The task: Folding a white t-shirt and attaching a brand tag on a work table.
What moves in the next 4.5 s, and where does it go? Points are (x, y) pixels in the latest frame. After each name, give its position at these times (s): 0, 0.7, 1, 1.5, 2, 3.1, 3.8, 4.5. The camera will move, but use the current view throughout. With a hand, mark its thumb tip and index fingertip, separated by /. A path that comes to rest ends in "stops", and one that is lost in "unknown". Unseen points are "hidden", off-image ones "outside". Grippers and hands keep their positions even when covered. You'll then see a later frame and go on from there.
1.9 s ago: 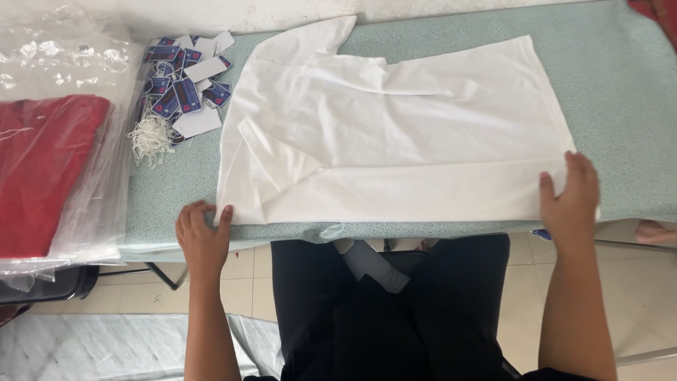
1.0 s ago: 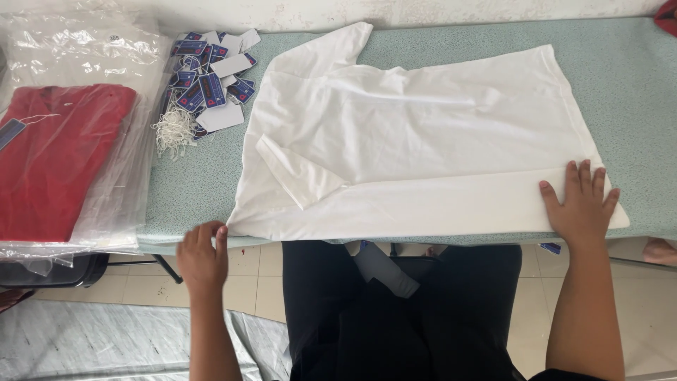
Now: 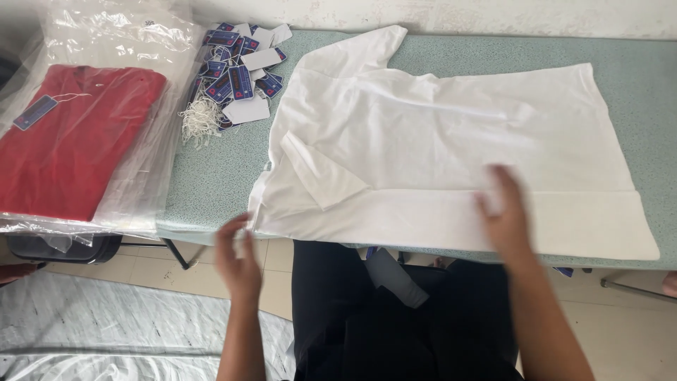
white t-shirt: (444, 159) (443, 159) (441, 159) (443, 157) (445, 156) (413, 168) (444, 183) (428, 188)
left hand: (250, 232)/(246, 225) (276, 171)/(278, 161) (271, 156)/(272, 161) (293, 181)/(280, 162) (300, 185)/(279, 167) (328, 68)/(308, 60) (302, 114)/(304, 91) (298, 162)/(294, 156)
right hand: (476, 199)/(491, 172) (344, 158)/(334, 146) (344, 226)/(321, 218) (335, 220)/(324, 199) (339, 226)/(334, 191) (562, 81)/(551, 69) (630, 137)/(601, 119) (584, 164)/(585, 133)

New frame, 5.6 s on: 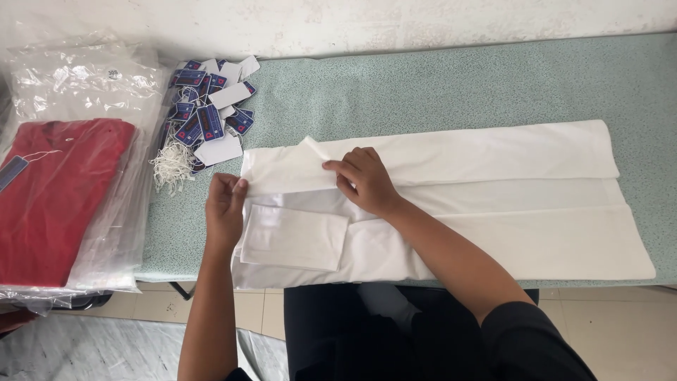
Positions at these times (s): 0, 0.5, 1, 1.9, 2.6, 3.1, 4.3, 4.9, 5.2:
white t-shirt: (428, 206) (433, 205) (435, 206) (434, 206) (433, 203) (434, 204) (429, 209) (424, 214) (416, 222)
left hand: (244, 182)/(240, 188) (259, 184)/(252, 169) (257, 181)/(243, 165) (262, 161)/(260, 148) (222, 140)/(226, 142) (226, 156)/(227, 140) (206, 247)/(206, 257) (256, 281)/(268, 281) (260, 297)/(262, 280)
right hand: (337, 173)/(327, 169) (338, 176)/(329, 170) (338, 175)/(333, 166) (324, 212)/(311, 187) (322, 209)/(309, 186) (322, 208)/(309, 186) (330, 182)/(324, 168) (310, 213)/(302, 187) (265, 262)/(260, 232)

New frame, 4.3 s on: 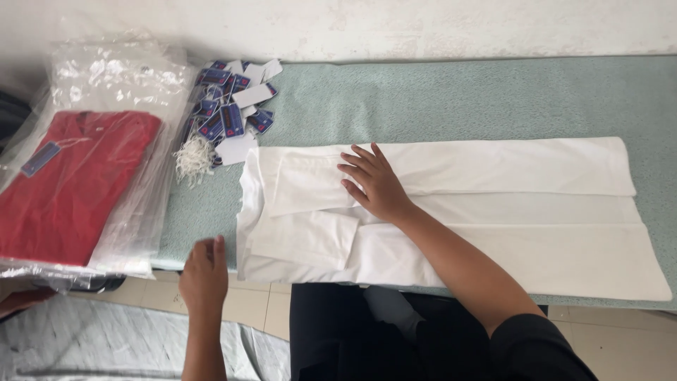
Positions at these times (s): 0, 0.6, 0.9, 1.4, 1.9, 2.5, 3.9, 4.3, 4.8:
white t-shirt: (439, 214) (434, 219) (426, 226) (448, 237) (511, 224) (524, 218) (453, 195) stops
left hand: (220, 237)/(218, 247) (265, 273)/(276, 274) (267, 289)/(270, 273) (346, 285)/(339, 266) (578, 252)/(575, 241) (628, 235)/(620, 177) (411, 189)/(392, 170) (428, 138)/(416, 128) (406, 107)/(385, 85)
right hand: (343, 182)/(338, 168) (322, 211)/(315, 185) (275, 255)/(272, 226) (333, 217)/(298, 215) (595, 221)/(531, 195) outside/(635, 179) (513, 126)/(533, 114) (520, 133)/(531, 114) (529, 125)/(543, 104)

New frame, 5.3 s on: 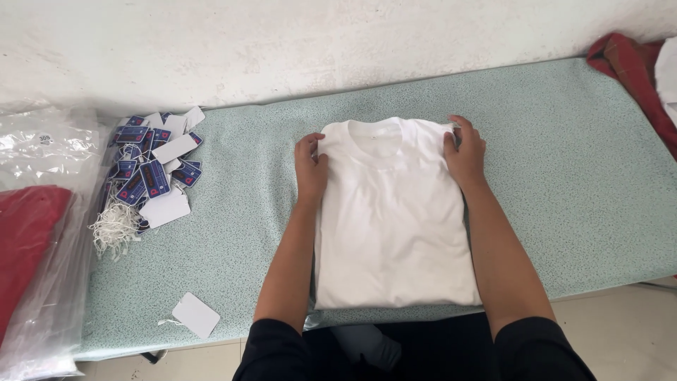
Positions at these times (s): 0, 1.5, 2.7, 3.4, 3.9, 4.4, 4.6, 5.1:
white t-shirt: (391, 215) (384, 215) (382, 234) stops
left hand: (322, 157)/(321, 138) (318, 190)/(308, 198) (347, 212)/(328, 182) (359, 209)/(343, 182) (341, 259)/(316, 232) (383, 282)/(367, 249) (358, 293)/(333, 258) (370, 191)/(355, 168)
right hand: (448, 135)/(451, 118) (422, 145)/(428, 127) (413, 148)/(427, 128) (419, 218)/(433, 191) (422, 255)/(439, 227) (388, 266)/(392, 238) (417, 270)/(428, 241) (401, 175)/(409, 149)

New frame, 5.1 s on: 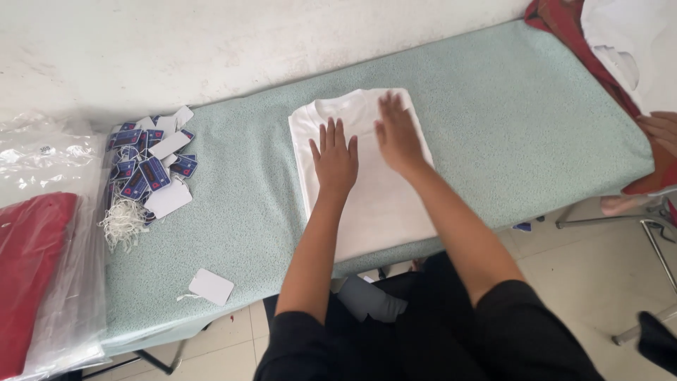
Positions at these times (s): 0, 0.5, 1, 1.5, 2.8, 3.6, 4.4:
left hand: (353, 144)/(337, 129) (318, 151)/(293, 144) (329, 122)/(312, 110) (327, 117)/(301, 112) (342, 188)/(313, 169) (149, 299)/(124, 288) outside/(12, 375)
right hand: (378, 128)/(381, 105) (408, 128)/(418, 115) (375, 108)/(378, 91) (365, 155)/(371, 129) (390, 171)/(395, 140) (381, 183)/(392, 156) (380, 182)/(392, 156)

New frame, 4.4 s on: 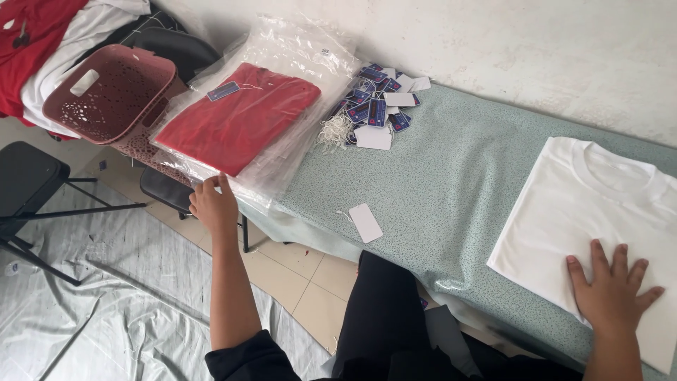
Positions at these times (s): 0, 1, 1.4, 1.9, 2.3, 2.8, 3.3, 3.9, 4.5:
empty clear plastic bag: (254, 132) (254, 107) (257, 99) (494, 235) (475, 243) (463, 239) (471, 232) outside (503, 203)
white tag with string: (365, 222) (365, 222) (365, 222) (365, 222) (365, 222) (365, 222) (365, 222) (365, 222) (339, 158)
left hand: (221, 174)/(221, 179) (196, 99)/(176, 78) (201, 38)/(201, 20) (495, 351)/(495, 364) outside outside (446, 373)/(451, 370) (435, 309)/(438, 289) (368, 179)/(364, 169)
right hand: (571, 256)/(598, 242) (571, 257)/(596, 243) (571, 257)/(595, 243) (573, 259)/(597, 243) (579, 260)/(595, 242) (506, 218)/(521, 200) (587, 240)/(577, 249) (611, 217)/(587, 202) (505, 254)/(503, 242)

